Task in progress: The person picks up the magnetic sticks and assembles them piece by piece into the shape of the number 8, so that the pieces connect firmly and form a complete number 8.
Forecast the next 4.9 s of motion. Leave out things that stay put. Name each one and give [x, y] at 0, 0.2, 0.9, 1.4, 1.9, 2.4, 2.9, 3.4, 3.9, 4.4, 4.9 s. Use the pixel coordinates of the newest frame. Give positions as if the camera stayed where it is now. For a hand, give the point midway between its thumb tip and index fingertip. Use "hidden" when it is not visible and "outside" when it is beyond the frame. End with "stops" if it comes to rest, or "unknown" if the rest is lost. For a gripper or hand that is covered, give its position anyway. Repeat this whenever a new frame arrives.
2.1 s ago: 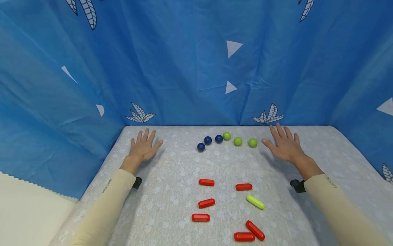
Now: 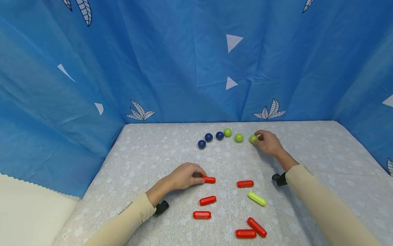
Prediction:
green magnetic ball: [254, 139] [253, 139] [232, 157] [232, 162] stops
red magnetic stick: [208, 180] [208, 180] [208, 180] [208, 179] [211, 165] [220, 162] stops
dark blue magnetic ball: [201, 144] [201, 144] [201, 144] [201, 144] [201, 144] [201, 144] [201, 144] [201, 144] [201, 143] [202, 144] [204, 154]
left hand: [205, 182] [205, 182] [205, 182] [205, 181] [209, 169] [218, 163] [218, 163] [209, 148] [202, 142] [203, 144] [204, 156]
right hand: [256, 138] [256, 138] [234, 158] [232, 163] stops

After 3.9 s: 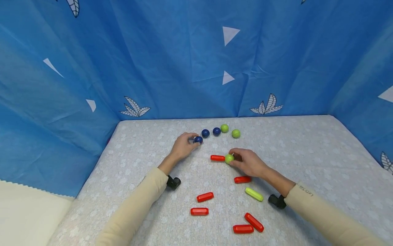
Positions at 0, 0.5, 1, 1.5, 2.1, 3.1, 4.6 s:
dark blue magnetic ball: [198, 140] [199, 141] [201, 151] [206, 159] stops
red magnetic stick: [205, 197] [205, 197] [205, 197] [205, 197] [205, 197] [205, 197] [201, 169]
left hand: [199, 139] [199, 141] [202, 152] [207, 160] [206, 160] [205, 160] [200, 168]

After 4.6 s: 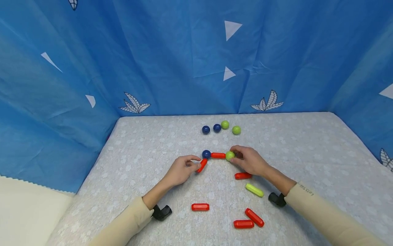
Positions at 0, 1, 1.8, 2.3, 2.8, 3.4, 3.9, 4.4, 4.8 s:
dark blue magnetic ball: [206, 130] [206, 130] [206, 130] [206, 129] [206, 130] [203, 132] [204, 143] [206, 171] [205, 177]
left hand: [201, 164] [205, 166] [199, 136] [206, 128] [206, 130] [203, 132] [204, 143] [207, 172] [207, 179]

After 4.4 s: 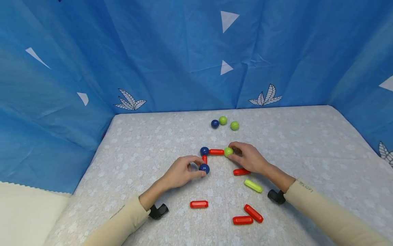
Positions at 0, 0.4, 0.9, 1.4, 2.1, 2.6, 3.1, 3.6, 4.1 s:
dark blue magnetic ball: [204, 169] [204, 175] stops

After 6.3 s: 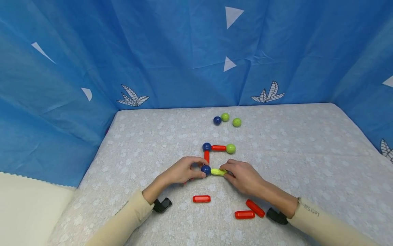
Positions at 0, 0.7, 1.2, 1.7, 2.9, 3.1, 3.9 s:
green magnetic ball: [236, 122] [236, 122] [236, 122] [237, 122] [236, 131] [236, 140] [237, 173]
right hand: [222, 176] [234, 129] [237, 120] [237, 121] [236, 131] [236, 140] [238, 176]

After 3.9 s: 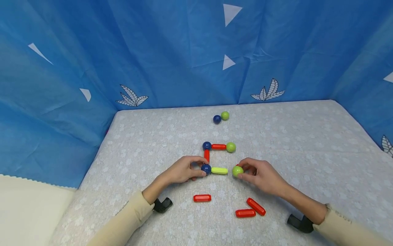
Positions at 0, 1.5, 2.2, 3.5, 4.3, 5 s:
red magnetic stick: hidden hidden [244, 165] [234, 157] [234, 159] [230, 161]
right hand: [238, 175] [233, 177] [244, 167] [233, 158] [230, 160] [226, 163]

